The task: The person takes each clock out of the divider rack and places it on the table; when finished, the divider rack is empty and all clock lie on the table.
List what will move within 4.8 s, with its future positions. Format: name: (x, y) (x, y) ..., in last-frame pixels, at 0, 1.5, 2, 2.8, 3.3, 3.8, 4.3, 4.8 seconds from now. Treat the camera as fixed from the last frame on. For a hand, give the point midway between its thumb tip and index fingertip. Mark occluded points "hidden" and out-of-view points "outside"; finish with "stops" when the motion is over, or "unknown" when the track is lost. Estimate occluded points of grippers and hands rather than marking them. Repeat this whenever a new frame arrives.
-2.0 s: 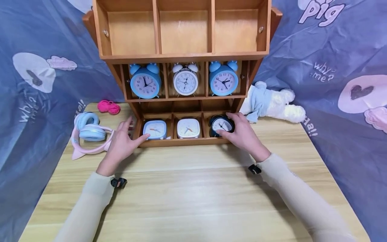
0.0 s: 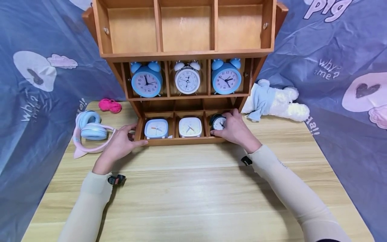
dark green alarm clock: (220, 124) (223, 121) (228, 120) (248, 126) (255, 127) (261, 125) (261, 127) (259, 128)
right hand: (223, 125) (225, 120) (230, 120) (250, 125) (257, 126) (264, 123) (263, 125) (262, 127)

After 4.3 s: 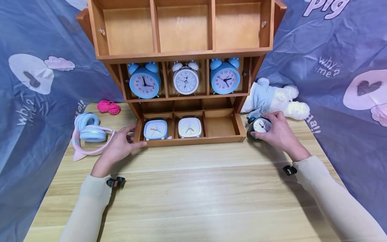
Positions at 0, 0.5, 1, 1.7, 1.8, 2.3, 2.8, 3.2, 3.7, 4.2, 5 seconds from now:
right hand: (263, 125) (262, 126) (261, 126) (262, 125) (263, 124) (264, 120) (251, 118) (233, 120) (209, 123) (192, 122) (189, 123)

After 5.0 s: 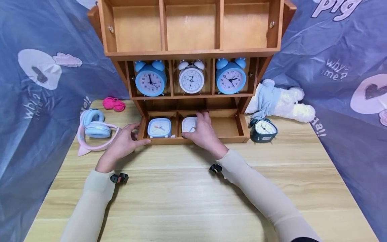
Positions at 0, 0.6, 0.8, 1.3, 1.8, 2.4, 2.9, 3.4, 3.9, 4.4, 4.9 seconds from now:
white square clock: (192, 126) (191, 126) (190, 126) (189, 126) (189, 126) (190, 123) (194, 120) (196, 122) (201, 124) (209, 127) (216, 132)
right hand: (193, 123) (190, 123) (189, 123) (190, 123) (189, 124) (190, 123) (195, 120) (197, 121) (202, 123) (210, 126) (218, 130)

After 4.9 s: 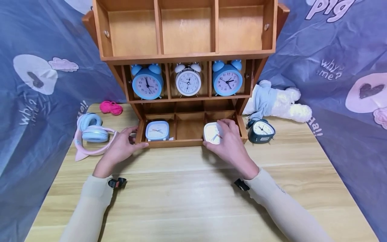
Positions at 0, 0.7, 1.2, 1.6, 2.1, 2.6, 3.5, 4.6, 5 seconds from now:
white square clock: (213, 133) (233, 137) (247, 137) (259, 136) (271, 135) (282, 130) (288, 129) (285, 130) (285, 130)
right hand: (215, 132) (236, 136) (250, 135) (262, 134) (276, 132) (286, 127) (293, 125) (288, 127) (287, 126)

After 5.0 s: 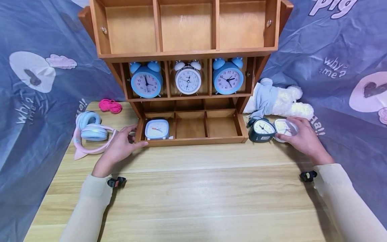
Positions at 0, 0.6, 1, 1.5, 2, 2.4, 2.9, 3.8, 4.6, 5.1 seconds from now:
right hand: (289, 126) (290, 125) (295, 124) (297, 122) (290, 123) (283, 125) (267, 127) (230, 128) (192, 130) (176, 127)

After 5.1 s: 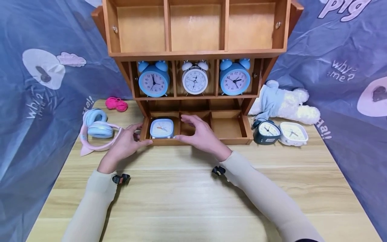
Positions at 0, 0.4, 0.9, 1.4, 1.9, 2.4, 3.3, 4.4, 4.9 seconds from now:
right hand: (182, 126) (169, 124) (161, 121) (157, 122) (159, 124) (158, 125) (158, 128) (158, 125) (157, 123)

